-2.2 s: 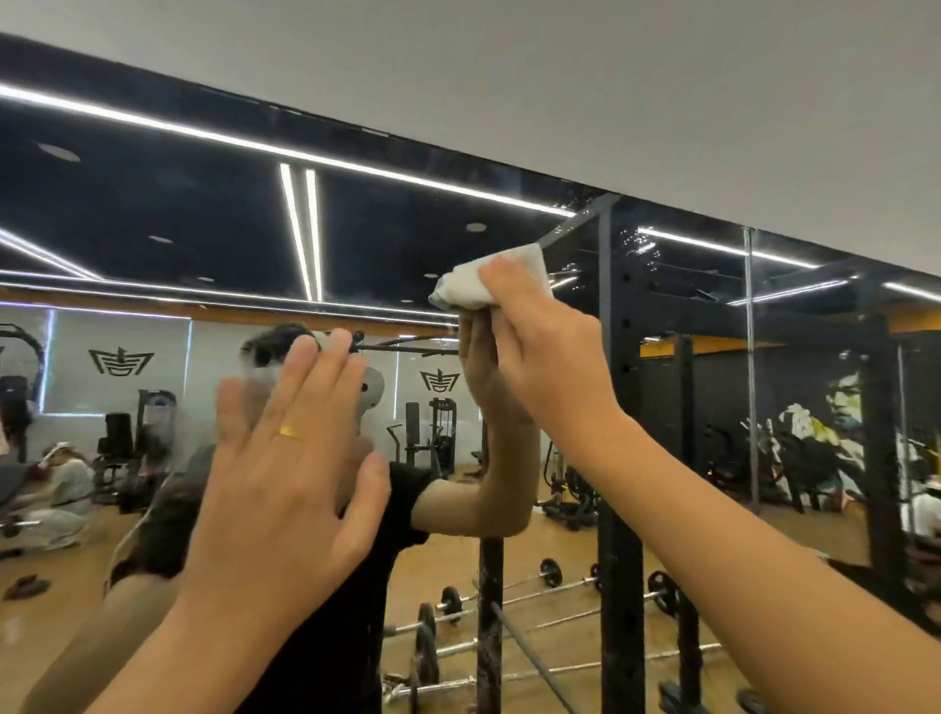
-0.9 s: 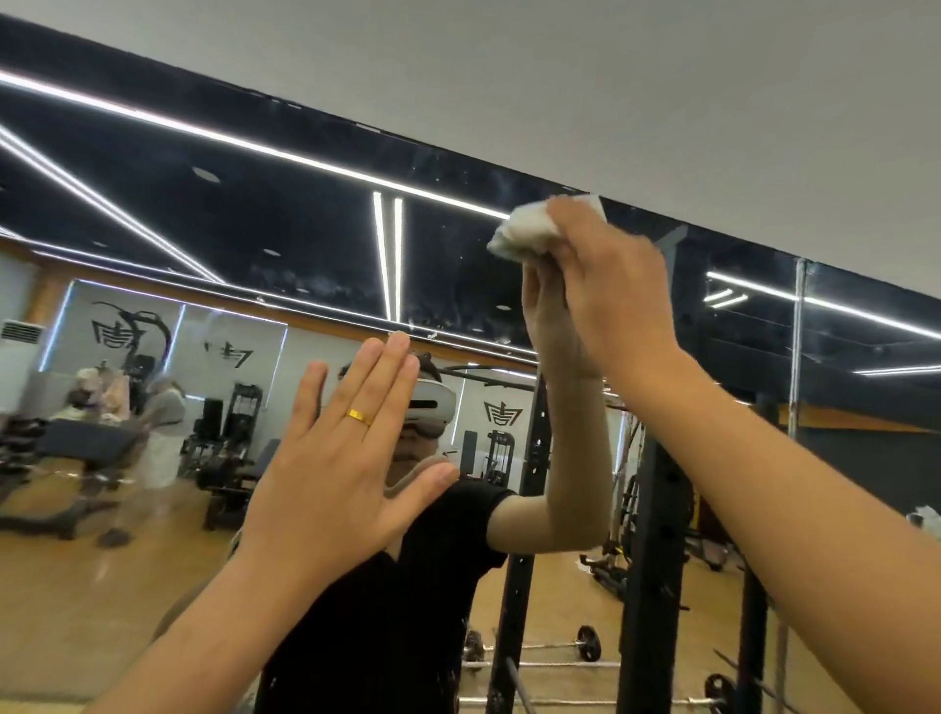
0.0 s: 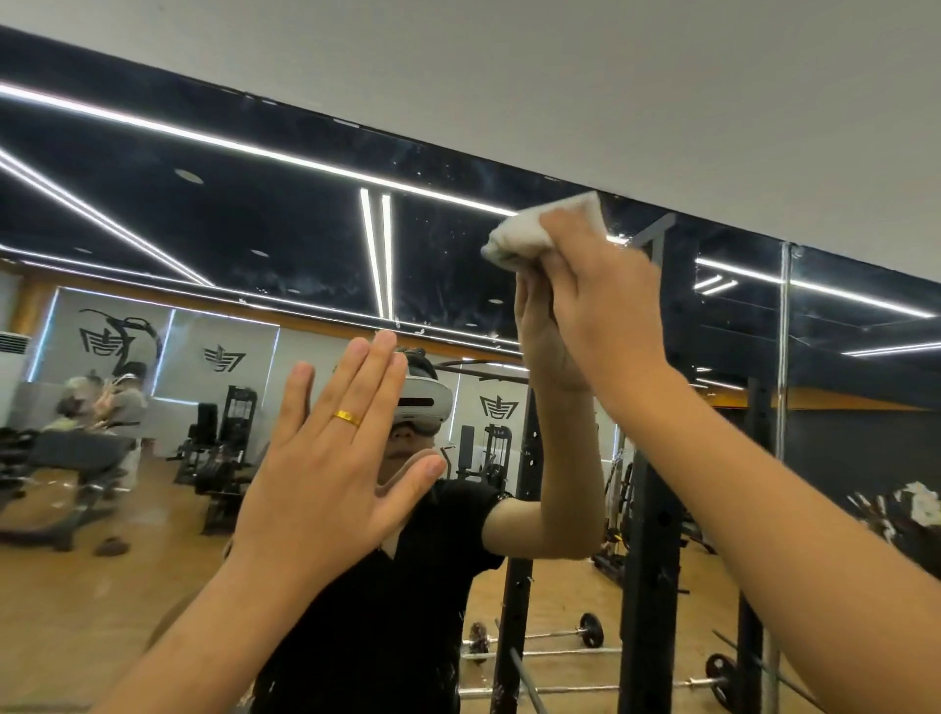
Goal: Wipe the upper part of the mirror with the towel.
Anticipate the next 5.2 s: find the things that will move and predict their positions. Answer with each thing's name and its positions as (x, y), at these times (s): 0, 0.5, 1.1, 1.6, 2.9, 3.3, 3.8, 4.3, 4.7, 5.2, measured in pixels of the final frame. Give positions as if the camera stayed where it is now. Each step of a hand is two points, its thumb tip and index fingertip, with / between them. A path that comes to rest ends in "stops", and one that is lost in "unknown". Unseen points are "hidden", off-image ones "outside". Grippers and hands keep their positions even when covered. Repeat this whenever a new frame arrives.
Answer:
folded white towel: (545, 230) (554, 191) (550, 285) (325, 253) (620, 224) (439, 162) (502, 170) (601, 236) (604, 308) (622, 314)
left hand: (434, 450)/(390, 356) (431, 454)/(393, 356) (427, 447)/(390, 354) (369, 532)/(346, 442) (375, 535)/(348, 444) (373, 541)/(348, 448) (370, 534)/(347, 443) (532, 479)/(520, 401) stops
right hand: (552, 237)/(552, 215) (563, 203)/(564, 170) (549, 305)/(551, 271) (338, 314)/(295, 268) (631, 241)/(607, 215) (452, 178)/(427, 170) (499, 193)/(484, 179) (607, 249)/(597, 222) (608, 344)/(599, 303) (620, 340)/(615, 310)

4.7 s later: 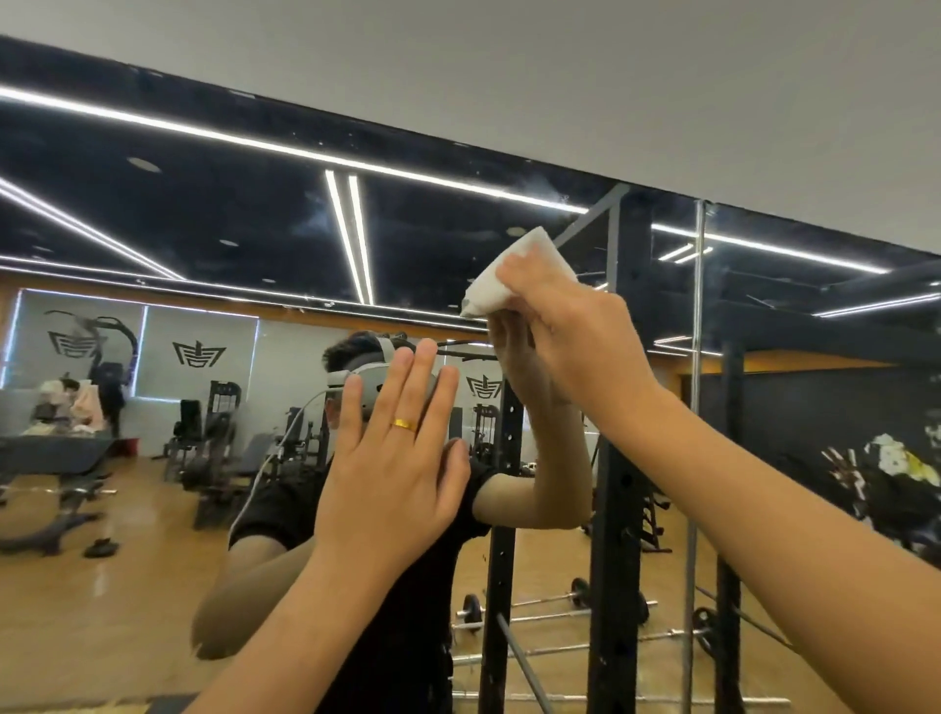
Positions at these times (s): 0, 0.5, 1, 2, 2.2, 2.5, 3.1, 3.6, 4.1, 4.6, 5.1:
folded white towel: (515, 274) (527, 278) (529, 224) (499, 231) (554, 189) (554, 245) (556, 269) (571, 273) (604, 272) (646, 305) (634, 333)
right hand: (520, 309)/(511, 269) (524, 304)/(523, 275) (520, 243)/(523, 223) (510, 268)/(498, 233) (565, 190)/(555, 180) (553, 261)/(547, 246) (564, 281)/(552, 253) (567, 288)/(566, 265) (605, 291)/(607, 274) (645, 326)/(643, 303) (635, 355)/(640, 320)

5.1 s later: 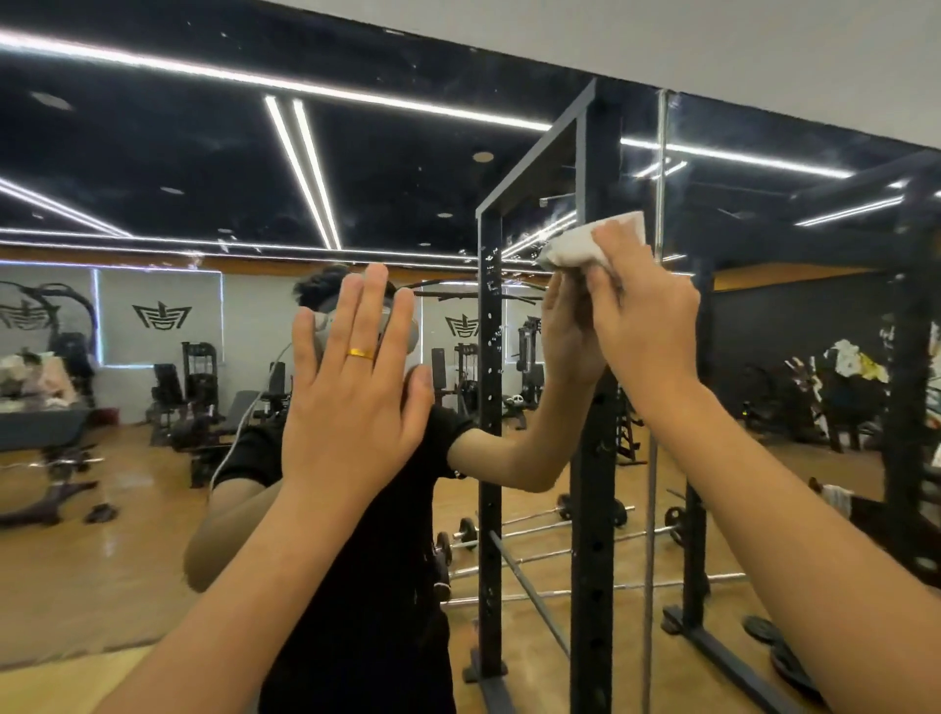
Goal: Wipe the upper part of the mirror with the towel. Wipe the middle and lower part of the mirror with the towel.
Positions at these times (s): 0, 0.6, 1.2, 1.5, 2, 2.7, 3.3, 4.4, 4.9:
folded white towel: (594, 243) (589, 234) (571, 279) (574, 240) (590, 216) (537, 284) (505, 280) (477, 231) (470, 281)
left hand: (416, 363)/(393, 287) (418, 362)/(394, 286) (415, 363)/(394, 286) (414, 364)/(392, 288) (414, 363)/(392, 289) (417, 365)/(393, 286) (418, 365)/(393, 287) (345, 389)/(346, 314) (411, 346)/(433, 272)
right hand: (595, 265)/(600, 229) (594, 245)/(597, 214) (572, 290)/(577, 257) (580, 253)/(582, 231) (606, 223)/(606, 206) (542, 295)/(549, 262) (509, 299)/(525, 256) (481, 247)/(494, 211) (455, 349)/(454, 265)

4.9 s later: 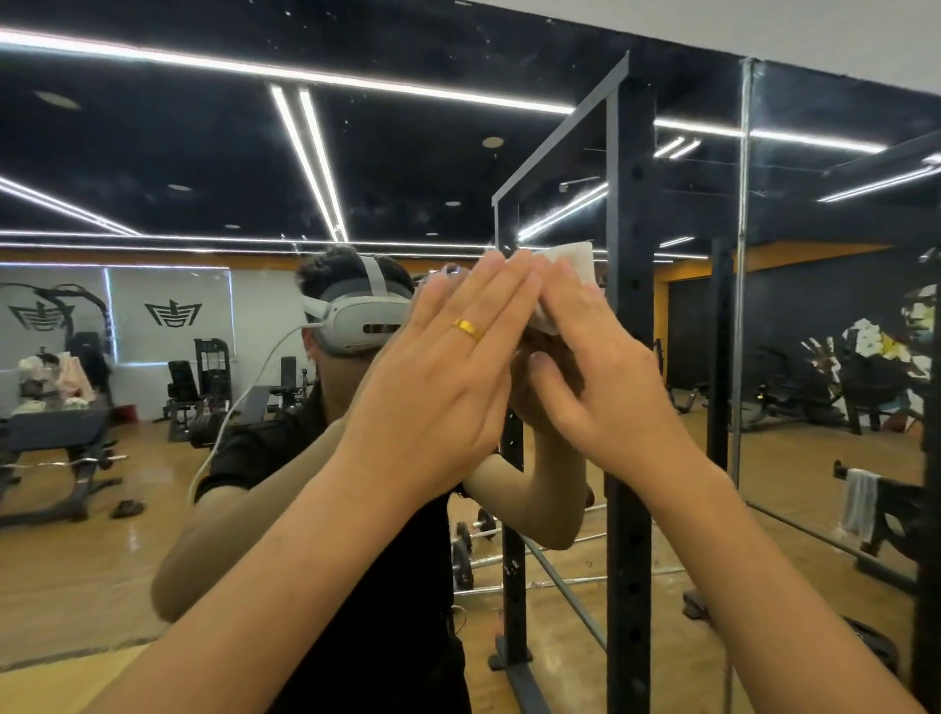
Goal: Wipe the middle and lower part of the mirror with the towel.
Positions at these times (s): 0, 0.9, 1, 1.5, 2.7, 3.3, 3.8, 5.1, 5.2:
folded white towel: (559, 277) (562, 278) (555, 280) (592, 228) (471, 260) (596, 255) (454, 273) (404, 292) (348, 276)
left hand: (500, 350)/(521, 269) (591, 311)/(557, 271) (574, 318)/(554, 273) (581, 268)/(613, 221) (482, 292)/(483, 252) (588, 302)/(615, 254) (470, 309)/(470, 266) (380, 341)/(406, 285) (331, 323)/(355, 270)
right hand: (535, 351)/(537, 260) (618, 453)/(624, 390) (616, 453)/(625, 391) (620, 453)/(624, 395) (619, 455)/(624, 397) (578, 410)/(584, 356) (582, 412)/(584, 350) (465, 427)/(457, 365) (454, 429)/(451, 365)

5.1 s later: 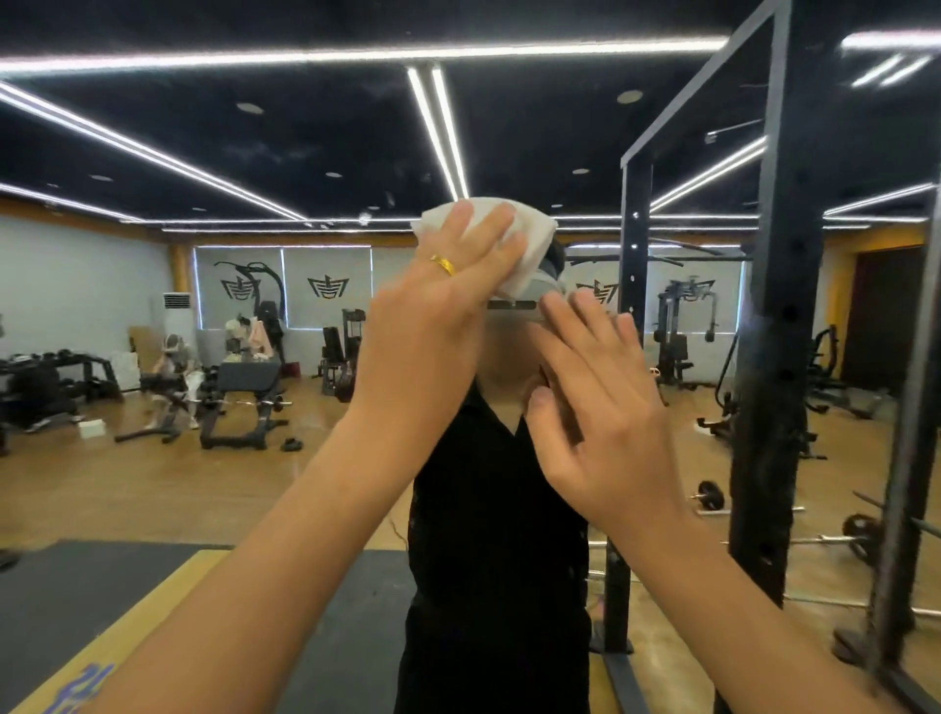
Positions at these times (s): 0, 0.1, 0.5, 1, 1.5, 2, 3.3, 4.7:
folded white towel: (490, 240) (436, 225) (405, 210) (612, 163) (473, 204) (425, 191) (356, 195) (261, 210)
left hand: (466, 290)/(491, 233) (420, 271)/(443, 218) (392, 253)/(412, 198) (616, 206)/(665, 144) (457, 234)/(471, 166) (420, 230)/(440, 182) (375, 209)/(366, 157) (261, 239)/(257, 190)

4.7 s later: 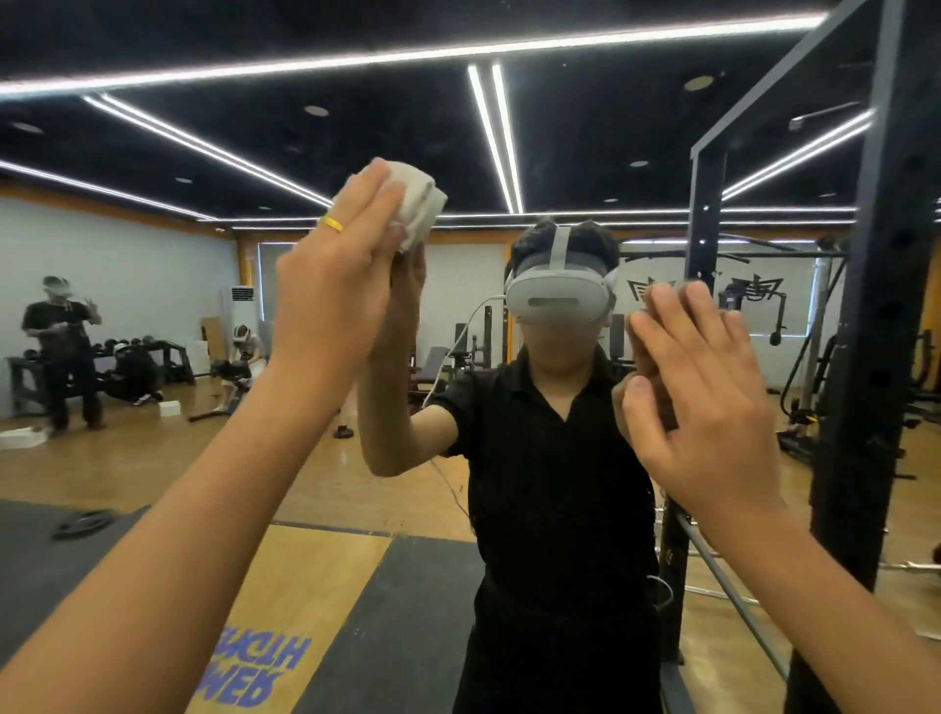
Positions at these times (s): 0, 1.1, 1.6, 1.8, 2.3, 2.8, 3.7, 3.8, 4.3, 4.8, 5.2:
folded white towel: (394, 203) (394, 247) (326, 213) (377, 204) (303, 149) (206, 172) (216, 198) (229, 203) (196, 221) (274, 236) (144, 202)
left hand: (393, 230)/(391, 185) (393, 294)/(404, 246) (331, 246)/(329, 207) (384, 238)/(391, 194) (308, 170)/(324, 131) (198, 183)/(198, 149) (204, 228)/(218, 184) (233, 231)/(248, 187) (187, 252)/(202, 207) (269, 285)/(283, 235) (152, 230)/(157, 190)
right hand: (643, 374)/(645, 309) (465, 368)/(472, 304) (464, 371)/(466, 305) (465, 371)/(466, 304) (463, 369)/(467, 305) (461, 370)/(467, 308) (459, 372)/(467, 309) (461, 371)/(468, 308) (459, 373)/(467, 310) (365, 397)/(370, 330) (302, 434)/(291, 376)

